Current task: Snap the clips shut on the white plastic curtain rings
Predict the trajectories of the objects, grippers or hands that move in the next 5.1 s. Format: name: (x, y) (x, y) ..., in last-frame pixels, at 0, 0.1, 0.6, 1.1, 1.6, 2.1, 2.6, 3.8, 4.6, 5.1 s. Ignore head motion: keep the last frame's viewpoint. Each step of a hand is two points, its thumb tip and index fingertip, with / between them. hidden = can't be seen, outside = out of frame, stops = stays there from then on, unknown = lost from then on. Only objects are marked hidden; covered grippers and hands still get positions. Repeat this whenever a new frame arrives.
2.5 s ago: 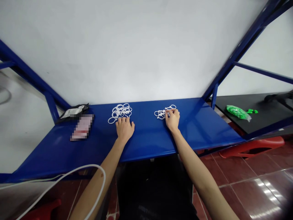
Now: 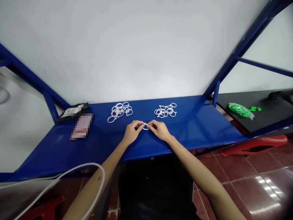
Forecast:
white plastic curtain ring: (146, 126) (145, 126) (146, 126) (169, 110) hidden hidden hidden hidden hidden hidden
white plastic curtain ring: hidden hidden hidden hidden (130, 118) (144, 124) (143, 125) (152, 116) hidden hidden
white plastic curtain ring: hidden hidden hidden hidden hidden hidden hidden hidden (131, 116) (144, 124)
left hand: (143, 125)/(144, 124) (143, 125)/(144, 125) (145, 125)/(146, 126) (129, 119)/(128, 117) (133, 121)/(133, 121) (142, 125)/(143, 125) (142, 125)/(143, 123) (137, 120)/(138, 114) (132, 117)/(134, 116) (141, 123)/(142, 123)
right hand: (148, 126)/(147, 126) (148, 126)/(147, 126) (148, 126)/(147, 127) (167, 110)/(167, 109) (148, 123)/(146, 122) (147, 124)/(144, 123) (146, 126)/(145, 125) (152, 118)/(151, 118) (154, 118)/(152, 116) (147, 125)/(146, 123)

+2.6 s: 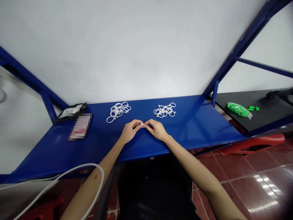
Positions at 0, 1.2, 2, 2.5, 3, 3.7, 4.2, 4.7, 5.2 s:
white plastic curtain ring: (143, 125) (151, 116) hidden hidden hidden hidden hidden hidden hidden
white plastic curtain ring: hidden hidden (131, 116) (143, 124) (145, 124) (145, 127) (145, 127) (164, 111) (165, 112)
left hand: (142, 125)/(142, 123) (136, 120)/(138, 114) (132, 117)/(134, 116) (141, 123)/(142, 122) (142, 124)/(143, 123) (143, 124)/(144, 126) (143, 126)/(146, 129) (129, 118)/(129, 109) (131, 118)/(131, 109)
right hand: (145, 126)/(144, 125) (151, 118)/(151, 118) (153, 118)/(152, 116) (146, 125)/(145, 123) (147, 124)/(146, 123) (147, 126)/(145, 127) (146, 127)/(145, 128) (162, 110)/(161, 109) (163, 112)/(161, 111)

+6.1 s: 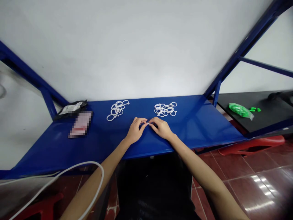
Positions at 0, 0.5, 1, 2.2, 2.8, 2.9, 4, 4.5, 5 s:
white plastic curtain ring: (146, 123) (148, 124) (147, 125) (169, 110) hidden hidden hidden hidden hidden
white plastic curtain ring: (125, 102) (125, 102) (125, 102) (127, 101) (146, 121) (146, 121) (148, 125) (148, 123) (168, 111)
left hand: (146, 123)/(147, 120) (146, 123)/(147, 123) (146, 123)/(146, 125) (134, 105)/(132, 100) (145, 122)/(147, 121) (144, 121)/(146, 120) (146, 123)/(148, 124) (146, 123)/(149, 121) (145, 122)/(147, 124)
right hand: (151, 124)/(149, 123) (150, 124)/(150, 124) (150, 124)/(149, 125) (166, 111)/(165, 110) (148, 121)/(146, 121) (149, 122)/(147, 122) (149, 123)/(148, 125) (149, 123)/(148, 123) (166, 111)/(165, 109)

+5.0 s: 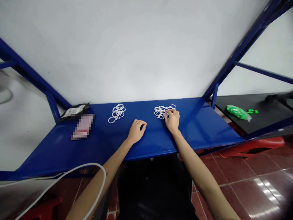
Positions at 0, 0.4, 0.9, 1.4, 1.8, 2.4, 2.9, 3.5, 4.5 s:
white plastic curtain ring: hidden hidden hidden hidden (138, 116) (145, 122) (144, 125) (146, 126) (148, 128)
left hand: (145, 124)/(147, 126) (145, 125)/(147, 126) (139, 119)/(141, 116) (126, 113)/(126, 112) (137, 121)/(138, 121) (143, 122)/(143, 117) (143, 123)/(144, 119) (144, 125)/(142, 129) (146, 127)/(147, 126)
right hand: (166, 113)/(164, 111) (168, 111)/(167, 109) (159, 116)/(157, 115) (154, 120)/(152, 121) (153, 121)/(151, 119) (152, 126)/(146, 124) (149, 127)/(146, 124) (152, 124)/(149, 125) (150, 127)/(148, 128)

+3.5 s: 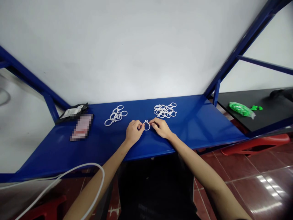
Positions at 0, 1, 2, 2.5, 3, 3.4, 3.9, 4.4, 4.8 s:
white plastic curtain ring: (146, 126) (147, 128) (171, 112) hidden hidden hidden hidden hidden hidden
white plastic curtain ring: hidden hidden (127, 116) (145, 122) (146, 126) (145, 125) (144, 127) (146, 123) (173, 111)
white plastic curtain ring: hidden hidden hidden (122, 122) (122, 122) (122, 122) (122, 122) (122, 122) (133, 122)
left hand: (143, 124)/(142, 128) (145, 126)/(147, 126) (130, 118)/(130, 119) (141, 125)/(146, 127) (143, 124)/(144, 123) (143, 124)/(144, 121) (143, 125)/(146, 123) (142, 123)/(144, 117) (130, 123)/(129, 121)
right hand: (151, 124)/(149, 124) (149, 126)/(148, 127) (168, 109)/(167, 109) (148, 122)/(145, 118) (148, 123)/(148, 124) (147, 126)/(147, 127) (147, 128)/(146, 129) (148, 123)/(148, 124) (170, 110)/(170, 109)

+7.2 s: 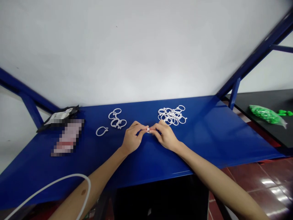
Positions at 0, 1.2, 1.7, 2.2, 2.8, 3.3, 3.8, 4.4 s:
white plastic curtain ring: hidden (126, 119) (144, 131) (146, 130) (151, 125) (179, 114) hidden hidden
white plastic curtain ring: (117, 111) (117, 111) (117, 111) (117, 111) (117, 111) (118, 117) (133, 119) (146, 125)
left hand: (147, 128)/(149, 128) (128, 119)/(129, 117) (145, 127)/(144, 123) (145, 127)/(146, 125) (135, 118)/(136, 112) (120, 118)/(122, 117) (134, 120)/(135, 117) (143, 126)/(143, 120)
right hand: (150, 130)/(149, 132) (151, 129)/(148, 127) (146, 132)/(147, 131) (148, 129)/(148, 131) (151, 125)/(151, 126) (177, 111)/(179, 112) (153, 126)/(151, 120) (150, 125)/(150, 125)

